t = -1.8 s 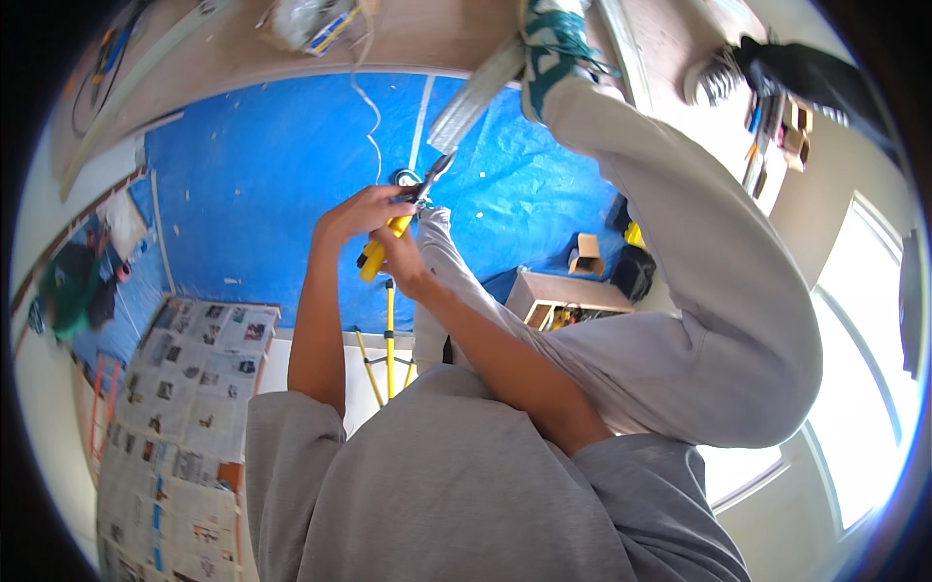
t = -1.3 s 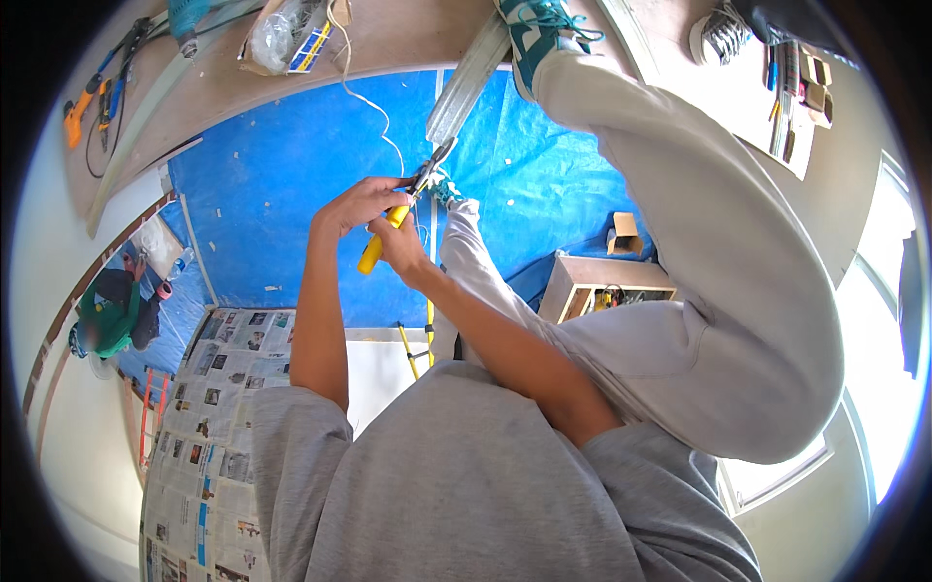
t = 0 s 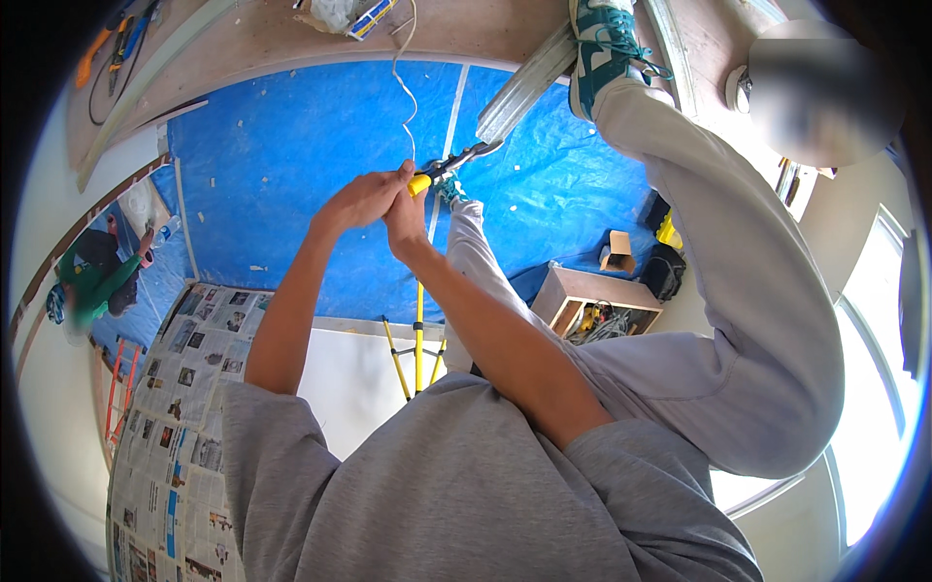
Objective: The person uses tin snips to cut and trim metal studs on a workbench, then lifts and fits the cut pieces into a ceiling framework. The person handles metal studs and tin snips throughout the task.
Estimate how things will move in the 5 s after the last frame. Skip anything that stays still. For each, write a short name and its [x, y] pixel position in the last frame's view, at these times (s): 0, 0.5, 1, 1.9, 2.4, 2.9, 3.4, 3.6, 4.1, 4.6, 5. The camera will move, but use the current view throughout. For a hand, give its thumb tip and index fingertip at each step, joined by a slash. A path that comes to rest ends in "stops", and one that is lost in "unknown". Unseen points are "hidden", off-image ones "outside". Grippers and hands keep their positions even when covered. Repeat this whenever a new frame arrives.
yellow-handled tin snips: [434, 173] [460, 168] [461, 167] [443, 181] [453, 181] [459, 193] [434, 222] [433, 220] [456, 211] [448, 210] [440, 207]
left hand: [414, 164]/[403, 194] [432, 172]/[432, 187] [438, 171]/[440, 180] [421, 193]/[417, 194] [165, 398]/[148, 352] [81, 461]/[84, 450] [91, 377]/[72, 377] [313, 227]/[322, 208] [436, 215]/[458, 232] [435, 255]/[437, 226] [433, 243]/[421, 200]
right hand: [399, 163]/[393, 177] [434, 170]/[414, 169] [446, 159]/[418, 165] [405, 187]/[405, 191] [442, 173]/[435, 177] [439, 195]/[434, 197] [418, 222]/[419, 232] [416, 226]/[420, 231] [443, 215]/[438, 225] [429, 235]/[422, 227] [404, 225]/[406, 217]

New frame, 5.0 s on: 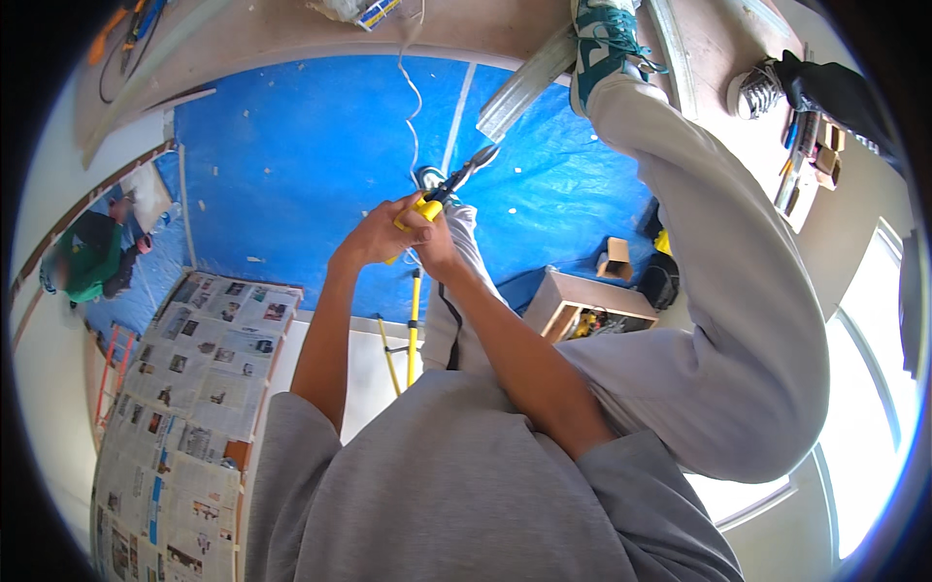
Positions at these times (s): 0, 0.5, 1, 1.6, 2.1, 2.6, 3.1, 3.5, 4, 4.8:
yellow-handled tin snips: [438, 199] [432, 196] [432, 195] [437, 188] [436, 186] [435, 185] [434, 177] [431, 172] stops
left hand: [429, 234]/[419, 192] [429, 230]/[414, 192] [425, 224]/[412, 189] [432, 211]/[421, 181] [429, 209]/[417, 182] [427, 208]/[415, 183] [426, 199]/[411, 176] [418, 179]/[403, 173] [415, 173]/[403, 169] [401, 187]/[404, 177]
right hand: [401, 215]/[403, 208] [398, 210]/[400, 205] [398, 209]/[404, 201] [404, 197]/[407, 192] [403, 195]/[407, 192] [400, 191]/[405, 189] [396, 178]/[398, 180] [393, 173]/[393, 178] [391, 170]/[396, 175] [417, 137]/[416, 140]

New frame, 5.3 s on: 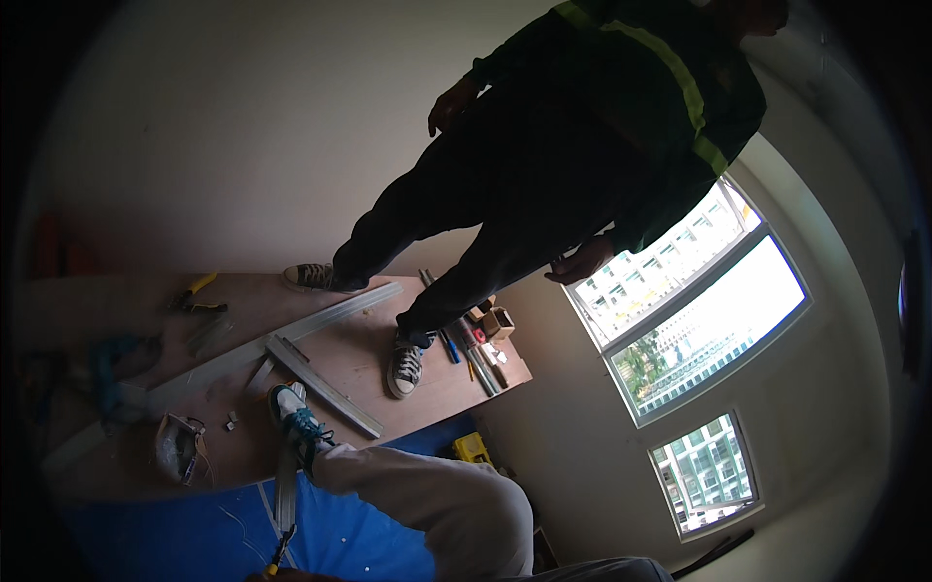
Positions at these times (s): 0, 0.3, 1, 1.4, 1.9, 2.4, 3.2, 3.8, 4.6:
left hand: [269, 551]/[265, 540] outside/[278, 570] outside outside outside outside/[263, 576] outside/[263, 581] outside/[261, 578] outside/[265, 578]
right hand: [265, 505]/[264, 513] [286, 535]/[282, 544] [283, 498]/[288, 503] stops

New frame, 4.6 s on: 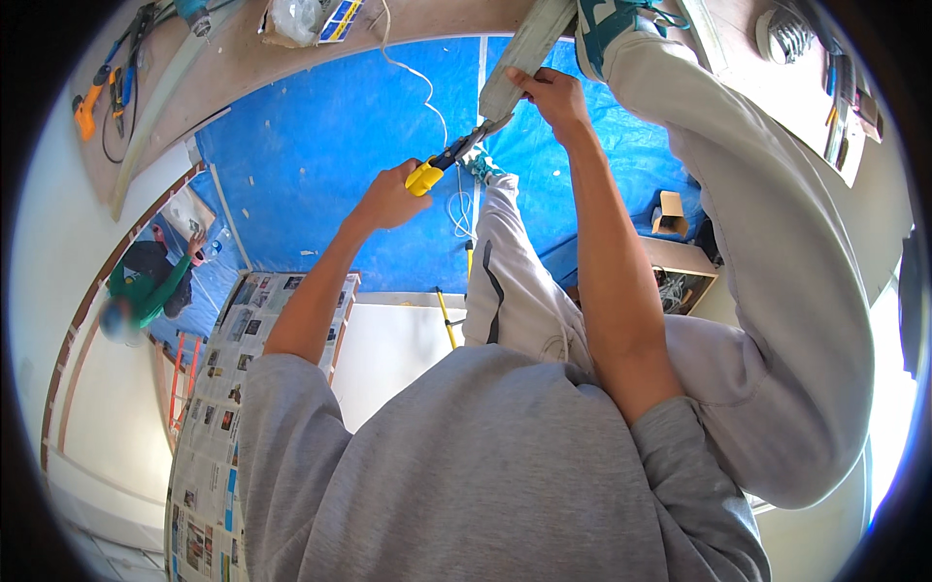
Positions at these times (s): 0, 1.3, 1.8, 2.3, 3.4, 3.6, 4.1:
yellow-handled tin snips: [437, 166] [442, 167] [446, 163] [445, 167] [454, 186] [460, 178] [486, 213]
short metal stud piece: [536, 36] [536, 36] [536, 36] [536, 36] [536, 36] [536, 36] [486, 17]
left hand: [427, 198]/[421, 174] [429, 193]/[426, 180] [433, 196]/[427, 165] [430, 195]/[427, 172] [445, 189]/[428, 136] [515, 86]/[461, 39] [532, 65]/[520, 57]
right hand: [507, 71]/[516, 76] [508, 72]/[519, 76] [508, 69]/[518, 75] [508, 72]/[520, 78] [432, 200]/[424, 187] [437, 199]/[431, 179] [461, 246]/[467, 217]

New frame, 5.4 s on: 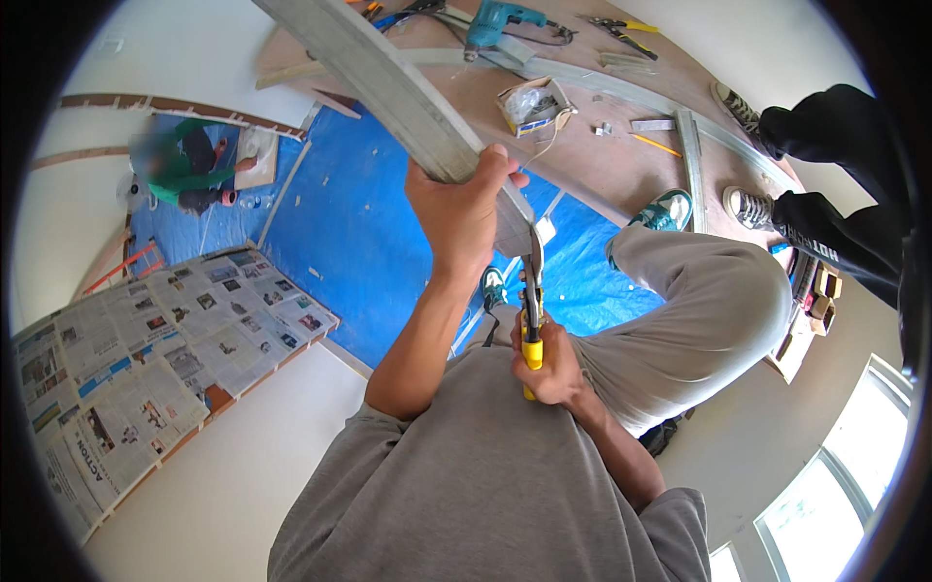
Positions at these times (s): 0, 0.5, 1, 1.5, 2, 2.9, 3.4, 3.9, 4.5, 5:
yellow-handled tin snips: [532, 329] [532, 286] [529, 316] [522, 323] [531, 325] [543, 315] [544, 337] [629, 343] [617, 346] [603, 350]
short metal stud piece: [396, 99] [407, 78] [412, 87] [414, 95] [425, 93] [472, 65] [432, 10] [612, 55] [621, 139] [620, 161]
left hand: [498, 141]/[474, 135] [502, 115]/[465, 106] [499, 124]/[475, 120] [495, 128]/[475, 127] [506, 128]/[488, 125] [529, 125]/[509, 108] [513, 27]/[490, 19] [626, 168]/[608, 119] [610, 240]/[603, 192] [610, 248]/[602, 214]
right hand: [517, 355]/[521, 330] [522, 325]/[522, 295] [514, 358]/[512, 330] [502, 366]/[505, 341] [512, 360]/[518, 319] [532, 375]/[513, 327] [536, 385]/[541, 317] [633, 405]/[609, 320] [624, 405]/[594, 324] [608, 406]/[591, 355]

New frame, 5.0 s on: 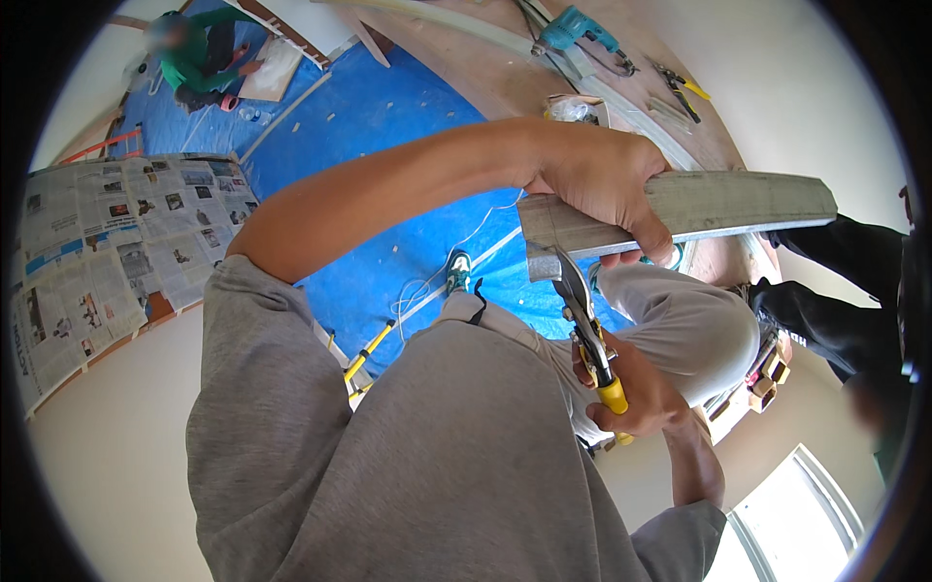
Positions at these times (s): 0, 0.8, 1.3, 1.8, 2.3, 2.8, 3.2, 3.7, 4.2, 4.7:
yellow-handled tin snips: [597, 359] [587, 370] [586, 372] [586, 372] [573, 385] [568, 372] [564, 363] [564, 368] [556, 349] [548, 326]
short metal stud piece: [687, 204] [678, 210] [663, 219] [650, 223] [657, 251] [659, 242] [647, 247] [652, 261] [647, 254] [558, 85]
left hand: [665, 271]/[655, 240] [662, 278]/[648, 250] [645, 282]/[635, 260] [617, 276]/[618, 246] [632, 303]/[626, 276] [627, 289]/[629, 265] [616, 292]/[622, 267] [609, 300]/[623, 271] [594, 286]/[612, 255] [558, 128]/[548, 116]
right hand: [589, 412]/[584, 361] [578, 423]/[578, 395] [579, 429]/[576, 400] [588, 429]/[581, 403] [569, 432]/[566, 405] [557, 423]/[561, 404] [556, 416]/[557, 400] [561, 427]/[558, 406] [562, 409]/[551, 384] [541, 363]/[563, 326]

